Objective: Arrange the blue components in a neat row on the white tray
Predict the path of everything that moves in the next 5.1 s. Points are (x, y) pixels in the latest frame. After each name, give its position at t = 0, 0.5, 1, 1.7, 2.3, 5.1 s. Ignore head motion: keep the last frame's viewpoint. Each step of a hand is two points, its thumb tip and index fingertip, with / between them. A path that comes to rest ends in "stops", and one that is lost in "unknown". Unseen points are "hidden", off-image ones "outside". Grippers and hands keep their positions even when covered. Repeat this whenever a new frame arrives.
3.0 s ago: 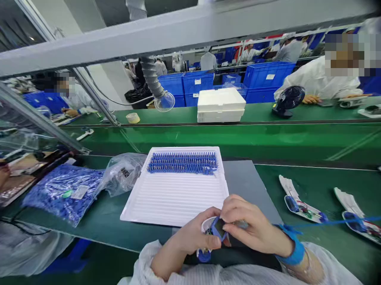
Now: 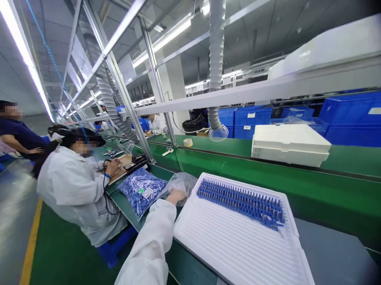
bunch of small metal springs: hidden hidden (209, 221) (251, 207) (233, 191) hidden

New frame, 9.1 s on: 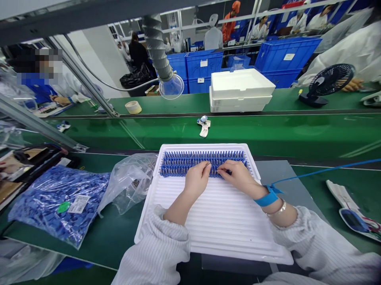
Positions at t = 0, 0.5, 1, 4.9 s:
white and blue thermometer housing: (204, 126) (204, 126) (204, 126) (283, 201)
bunch of small metal springs: (208, 165) (215, 169) (214, 168) hidden
left hand: (210, 165)/(211, 165) (216, 170)/(218, 172) (217, 172)/(214, 164) unknown
right hand: (219, 170)/(217, 172) (220, 168)/(218, 171) (224, 169)/(223, 171) (299, 235)/(285, 234)

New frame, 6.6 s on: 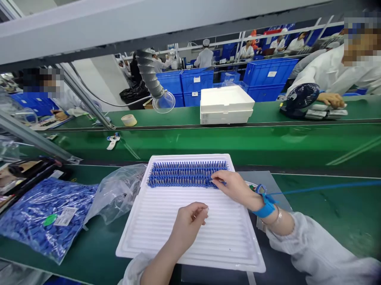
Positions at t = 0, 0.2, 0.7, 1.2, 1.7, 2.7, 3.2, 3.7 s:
bunch of small metal springs: (204, 211) (200, 210) (199, 206) (202, 192) (205, 191) hidden hidden hidden
left hand: (207, 212)/(208, 212) (201, 209)/(204, 208) (197, 208)/(197, 205) (205, 192)/(200, 193) (209, 191)/(209, 192) (129, 199)/(132, 199) unknown
right hand: (213, 181)/(211, 182) (210, 180)/(205, 179) (209, 181)/(204, 180) (206, 194)/(204, 195) (211, 181)/(207, 183) (225, 180)/(221, 179) (240, 192)/(236, 190) (212, 230)/(204, 227)

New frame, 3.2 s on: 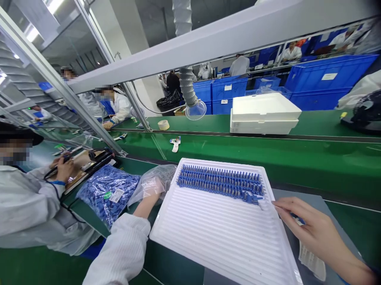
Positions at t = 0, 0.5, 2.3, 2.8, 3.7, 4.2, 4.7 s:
right hand: (279, 212)/(273, 209) (243, 244)/(235, 238) (265, 208)/(263, 207) (267, 210)/(264, 213) (269, 200)/(262, 199) (257, 197)/(253, 197) (260, 198)/(255, 199)

